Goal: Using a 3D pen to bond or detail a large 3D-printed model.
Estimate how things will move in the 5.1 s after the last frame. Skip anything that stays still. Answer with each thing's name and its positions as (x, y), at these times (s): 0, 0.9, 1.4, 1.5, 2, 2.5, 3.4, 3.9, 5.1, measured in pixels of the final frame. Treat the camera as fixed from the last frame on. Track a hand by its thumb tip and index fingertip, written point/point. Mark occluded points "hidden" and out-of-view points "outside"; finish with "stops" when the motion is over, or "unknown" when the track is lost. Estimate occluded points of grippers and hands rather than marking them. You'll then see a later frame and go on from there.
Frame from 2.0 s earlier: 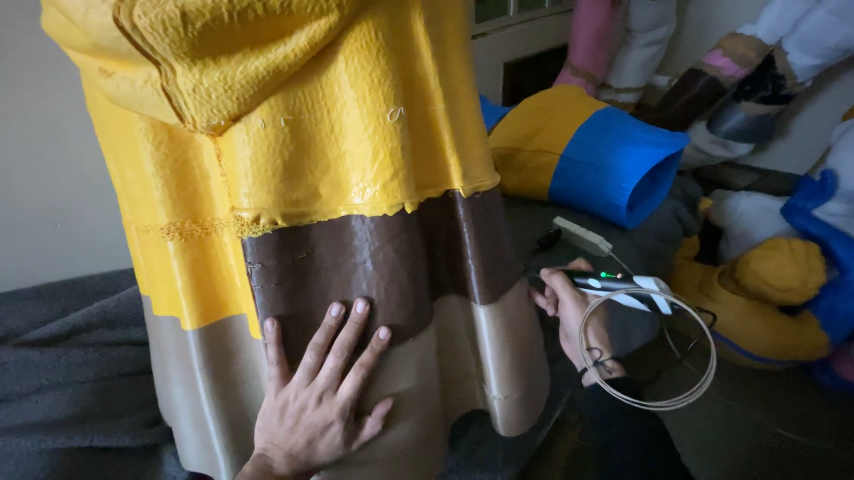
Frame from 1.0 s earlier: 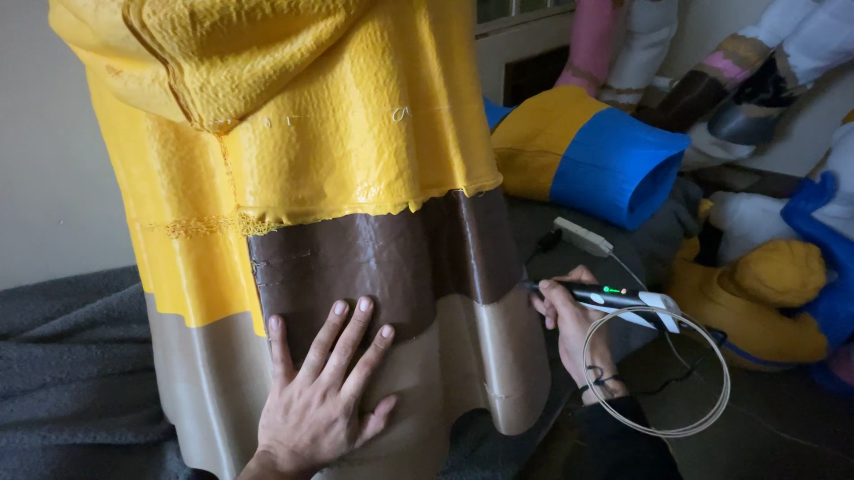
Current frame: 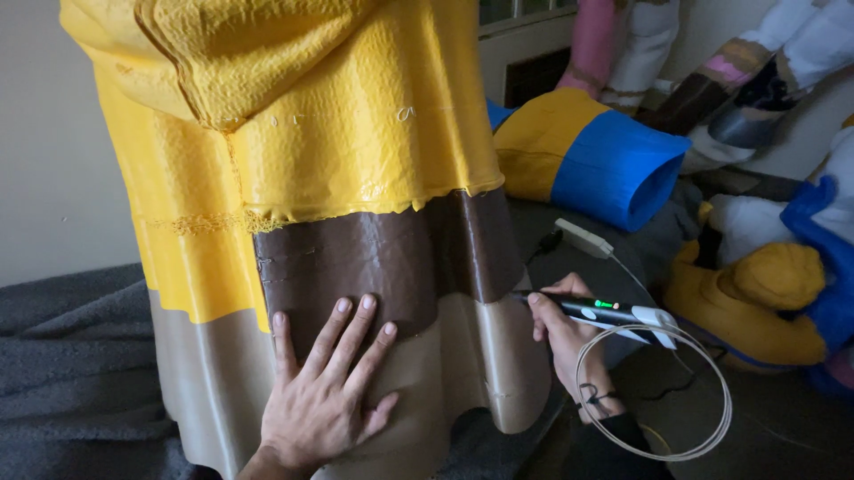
black and white 3D pen with filament coil: (598, 311) (592, 321) (604, 315) (606, 311) (605, 293) (602, 274) (605, 272) (606, 276) (608, 288)
right hand: (535, 295)/(546, 299) (526, 304)/(535, 308) (543, 290)/(553, 293) (546, 287)/(558, 293) (550, 277)/(562, 281) (550, 267)/(560, 266) (553, 265)/(564, 272) (552, 268)/(562, 274) (552, 278)/(564, 282)

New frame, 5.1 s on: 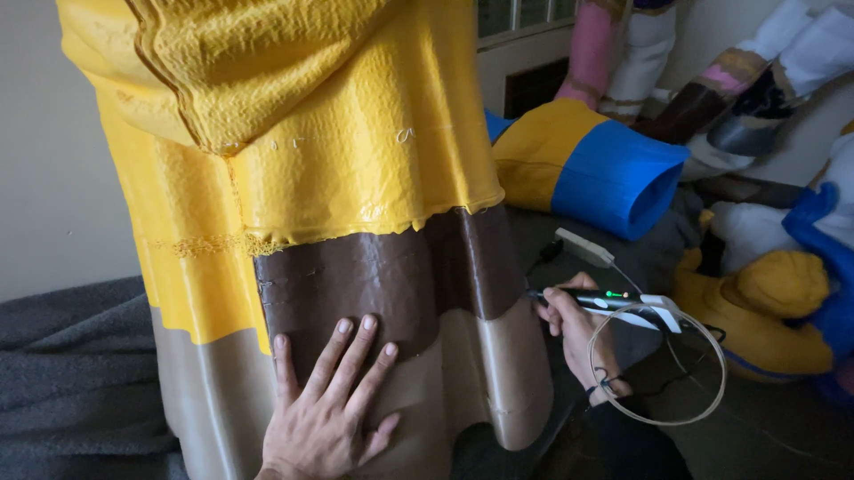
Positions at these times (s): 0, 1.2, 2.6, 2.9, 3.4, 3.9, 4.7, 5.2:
black and white 3D pen with filament coil: (606, 301) (598, 324) (570, 361) (587, 356) (599, 345) (602, 337) (607, 305) (537, 362)
right hand: (550, 290)/(562, 295) (533, 311)/(546, 315) (505, 333)/(520, 334) (524, 324)/(535, 328) (539, 316)/(550, 315) (541, 310)/(553, 310) (553, 288)/(561, 295) (479, 329)/(494, 333)

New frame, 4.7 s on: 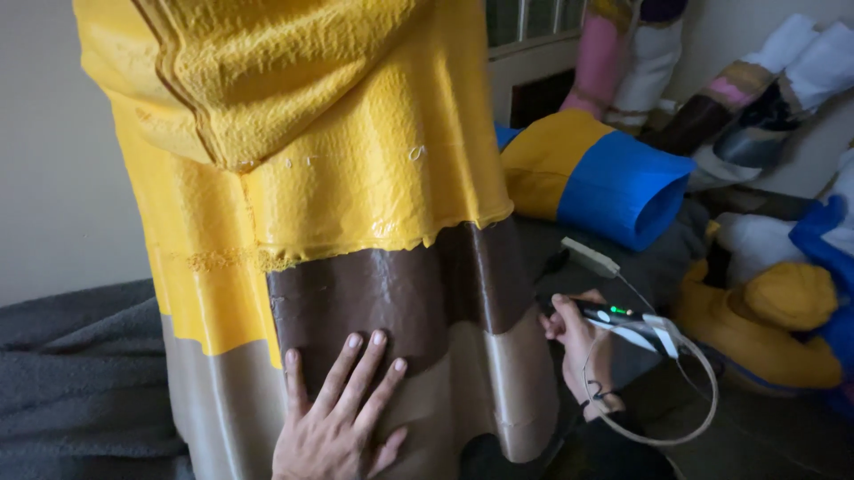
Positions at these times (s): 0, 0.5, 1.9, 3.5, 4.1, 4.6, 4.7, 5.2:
black and white 3D pen with filament coil: (614, 317) (544, 375) (510, 382) (502, 398) (513, 397) (511, 395) stops
right hand: (560, 300)/(568, 306) (486, 341)/(501, 345) (470, 354)/(482, 351) (467, 430)/(477, 423) (481, 363)/(475, 367) (477, 362)/(472, 364) (474, 363)/(473, 366) (471, 363)/(483, 358)

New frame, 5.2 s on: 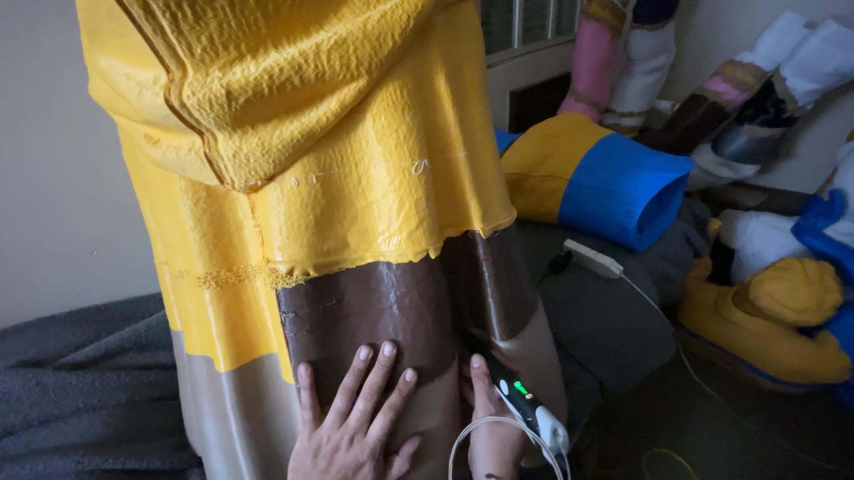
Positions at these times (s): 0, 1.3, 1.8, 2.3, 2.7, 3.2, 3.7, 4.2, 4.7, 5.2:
black and white 3D pen with filament coil: (515, 392) (523, 361) (511, 373) (507, 382) (516, 384) (526, 377) (538, 359) (547, 372) (547, 370) (543, 388)
right hand: (478, 364)/(489, 359) (476, 350)/(484, 365) (473, 400)/(492, 395) (479, 425)/(497, 414) (476, 362)/(495, 352) (481, 361)/(494, 355) (496, 355)/(497, 351) (503, 366)/(503, 367) (499, 372)/(499, 363) (493, 369)/(491, 384)

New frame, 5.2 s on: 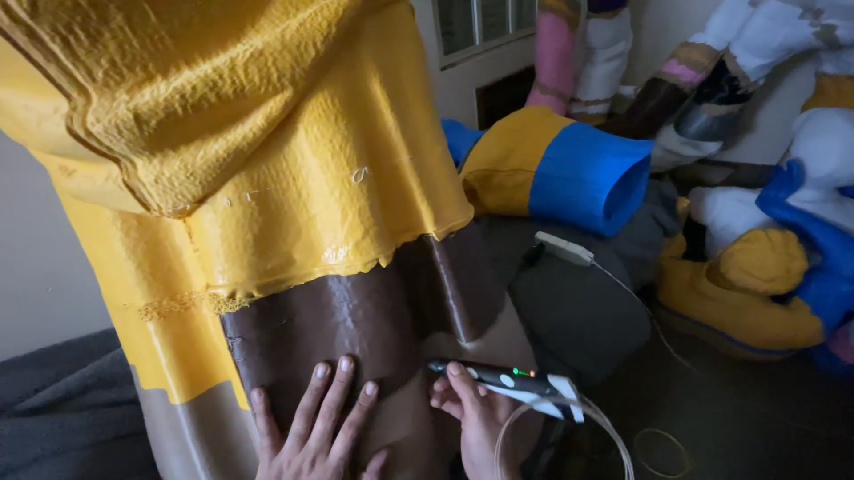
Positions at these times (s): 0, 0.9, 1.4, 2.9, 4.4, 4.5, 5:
black and white 3D pen with filament coil: (507, 381) (502, 366) (504, 371) (486, 373) (500, 413) (501, 411) (499, 402)
left hand: (386, 447)/(367, 381) (382, 447)/(364, 382) (381, 448)/(364, 382) (382, 449)/(364, 383) (349, 410)/(382, 383) (358, 417)/(399, 365) (387, 401)/(425, 363)
right hand: (456, 368)/(456, 382) (451, 353)/(453, 365) (447, 362)/(449, 380) (435, 354)/(443, 349) (442, 387)/(450, 385) stops

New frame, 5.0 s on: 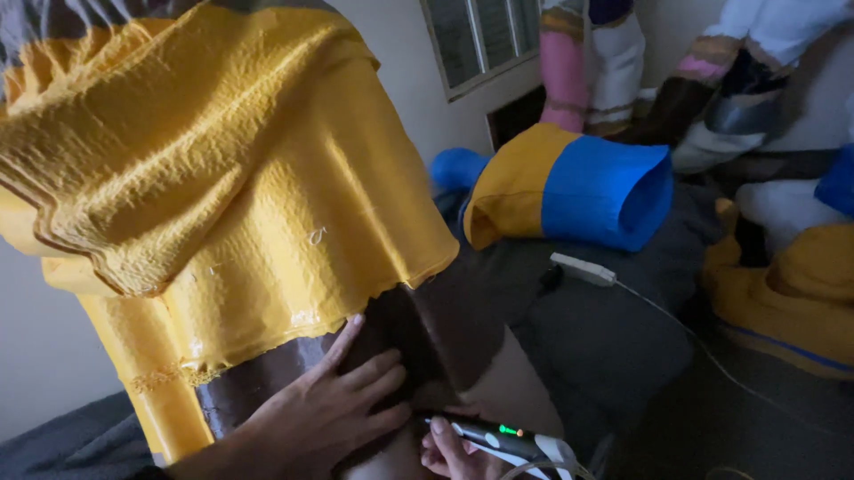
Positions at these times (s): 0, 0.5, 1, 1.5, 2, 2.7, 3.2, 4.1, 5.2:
left hand: (360, 449)/(398, 407) (358, 463)/(407, 416) (359, 451)/(403, 391) (359, 452)/(403, 391) (371, 441)/(393, 418) (342, 478)/(399, 390) outside/(402, 391) outside/(399, 389) (368, 440)/(387, 418)

